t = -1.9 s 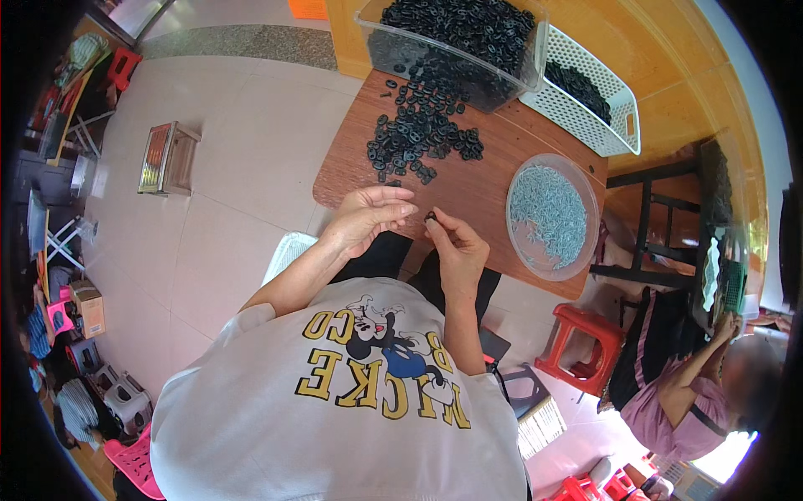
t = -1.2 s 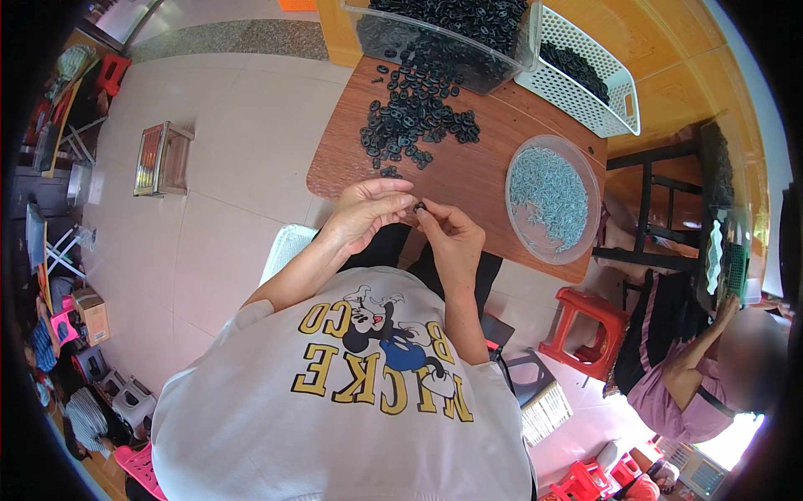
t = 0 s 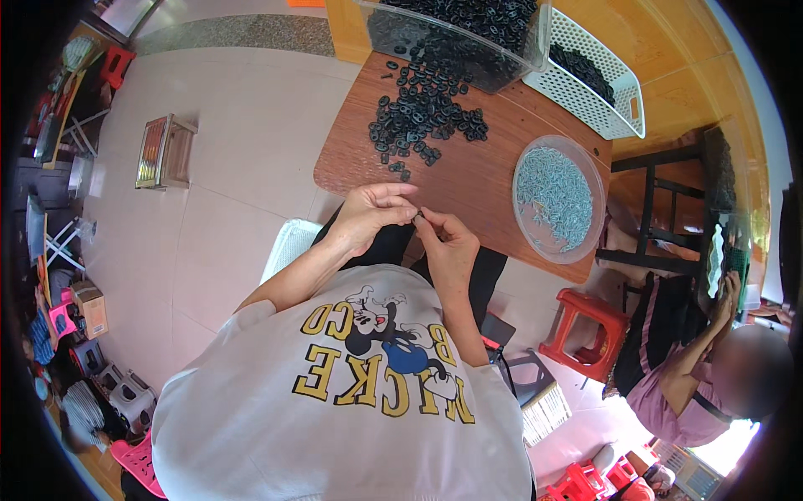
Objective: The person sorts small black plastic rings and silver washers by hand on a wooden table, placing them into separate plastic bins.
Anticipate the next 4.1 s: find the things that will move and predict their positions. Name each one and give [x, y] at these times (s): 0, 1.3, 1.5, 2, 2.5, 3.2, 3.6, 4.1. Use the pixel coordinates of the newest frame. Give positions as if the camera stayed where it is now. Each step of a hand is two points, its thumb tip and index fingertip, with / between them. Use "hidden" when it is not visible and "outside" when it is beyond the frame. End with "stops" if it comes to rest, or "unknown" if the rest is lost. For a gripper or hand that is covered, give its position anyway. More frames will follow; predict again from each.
small black plastic clip piece: [418, 214] [426, 183] [418, 190] [429, 188] stops
black oval plastic ring: hidden [409, 169] [415, 170] [409, 172] [413, 177] [425, 181] stops
left hand: [411, 210]/[414, 189] [395, 166]/[404, 157] [404, 169]/[415, 159] [399, 168]/[415, 164] [404, 176]/[415, 166] [413, 186]/[421, 177] [415, 189]/[425, 176] [417, 202]/[425, 181]
right hand: [421, 221]/[422, 212] [432, 187]/[430, 175] [424, 193]/[421, 181] [432, 192]/[430, 182] [431, 189]/[430, 182] [432, 193]/[430, 184] [426, 197]/[433, 170] [429, 198]/[434, 176]

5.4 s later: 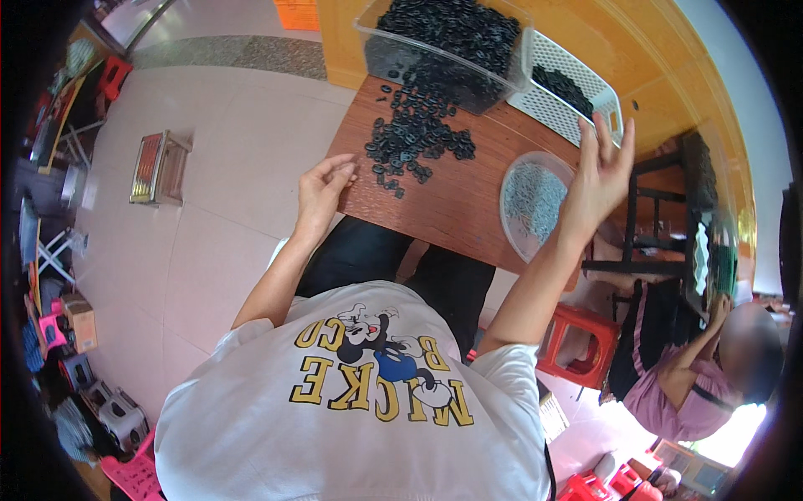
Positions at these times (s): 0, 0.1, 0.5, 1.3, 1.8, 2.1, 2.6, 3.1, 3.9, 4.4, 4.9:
left hand: [348, 165]/[351, 154] [360, 169]/[361, 160] [366, 165]/[365, 156] [361, 168]/[356, 167] [359, 164]/[357, 164] [470, 192]/[471, 185] [517, 219]/[522, 216] [518, 228]/[521, 225] [518, 228]/[524, 226] [525, 227]/[526, 224] [520, 235]/[524, 231]
right hand: [593, 127]/[628, 121] [590, 172]/[626, 156] unknown

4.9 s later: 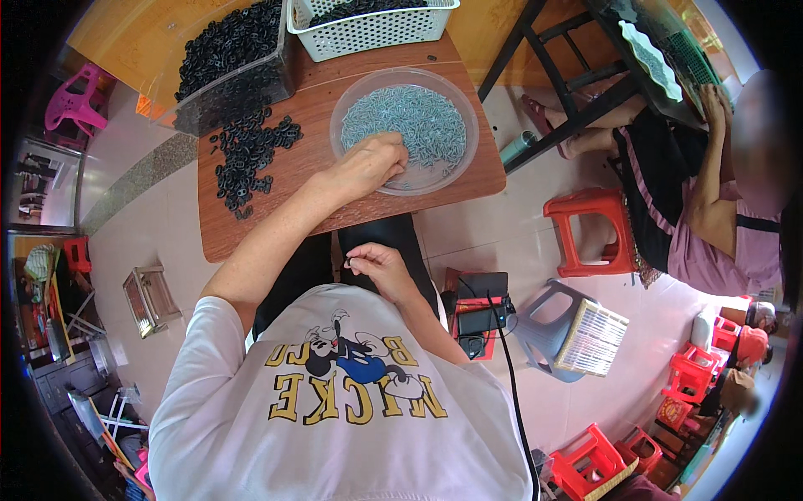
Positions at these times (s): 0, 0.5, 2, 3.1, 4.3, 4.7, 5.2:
small black plastic clip piece: [348, 263] [348, 261] [284, 209] [291, 214] [298, 220] [293, 214] [299, 221]
left hand: [398, 169]/[399, 162] [400, 163]/[401, 159] [268, 209]/[271, 201] [274, 215]/[276, 206] [288, 223]/[289, 214] [280, 216]/[285, 208] [288, 223]/[287, 202]
right hand: [353, 261]/[348, 256] [353, 261]/[348, 255] [291, 209]/[288, 199] [297, 211]/[294, 206] [301, 222]/[300, 217] [299, 213]/[298, 210] [301, 221]/[301, 219]

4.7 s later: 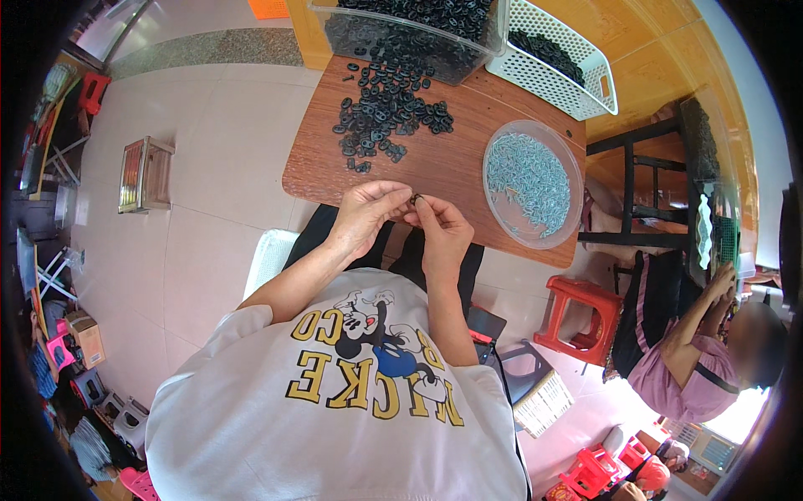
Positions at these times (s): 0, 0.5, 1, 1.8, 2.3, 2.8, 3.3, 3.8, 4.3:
black oval plastic ring: hidden hidden hidden [403, 157] [417, 169] [411, 166] [408, 177] stops
left hand: [403, 194]/[408, 188] [403, 203]/[403, 180] [365, 151]/[365, 134] [392, 155]/[399, 147] [406, 172]/[411, 162] [403, 172]/[407, 158] [399, 177]/[407, 163] [394, 177]/[403, 167] [399, 183]/[405, 175]
right hand: [421, 202]/[419, 197] [416, 209]/[413, 206] [424, 206]/[423, 200] [424, 187]/[424, 178] [427, 189]/[426, 186] [426, 194]/[428, 190] [411, 201]/[413, 181] [423, 197]/[423, 186] [420, 199]/[418, 190]

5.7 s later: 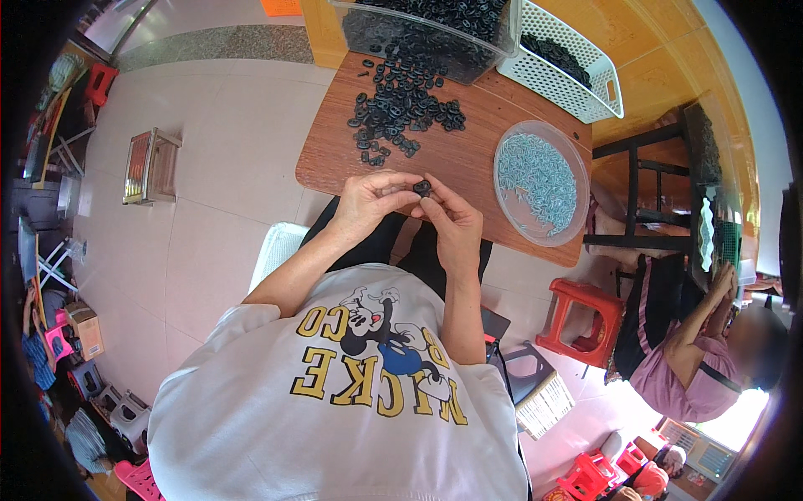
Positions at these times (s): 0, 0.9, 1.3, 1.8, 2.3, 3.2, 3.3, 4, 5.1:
left hand: [411, 196]/[418, 180] [408, 194]/[414, 187] [411, 202]/[417, 190] [408, 204]/[415, 189] [410, 199]/[414, 185] [384, 181]/[392, 167] [385, 182]/[393, 169] [419, 177]/[425, 168] [520, 202]/[524, 200]
right hand: [425, 200]/[426, 177] [418, 213]/[419, 188] [420, 210]/[421, 187] [421, 207]/[419, 186] [422, 200]/[418, 185] [436, 125]/[437, 113] [431, 125]/[433, 113] [454, 200]/[449, 192] [439, 246]/[437, 238]

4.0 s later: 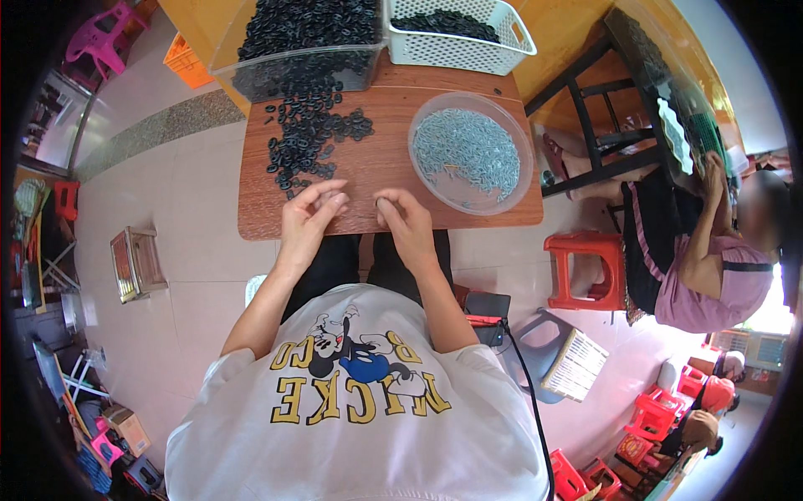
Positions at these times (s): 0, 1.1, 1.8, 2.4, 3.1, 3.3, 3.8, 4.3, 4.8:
small black plastic clip piece: hidden [392, 249] [431, 211] [397, 210] [397, 215] [397, 215] [398, 217] [388, 217] [379, 218]
left hand: [339, 196]/[344, 185] [459, 180]/[463, 175] [401, 202]/[412, 194] [380, 204]/[386, 197] [382, 210]/[386, 199] [381, 210]/[387, 200] [382, 213]/[387, 201] [378, 216]/[378, 202] [369, 216]/[369, 203]
right hand: [383, 204]/[378, 197] [394, 251]/[389, 244] [433, 217]/[432, 204] [400, 216]/[401, 207] [401, 221]/[400, 214] [400, 221]/[400, 214] [401, 221]/[399, 216] [391, 224]/[391, 217] [382, 222]/[381, 217]

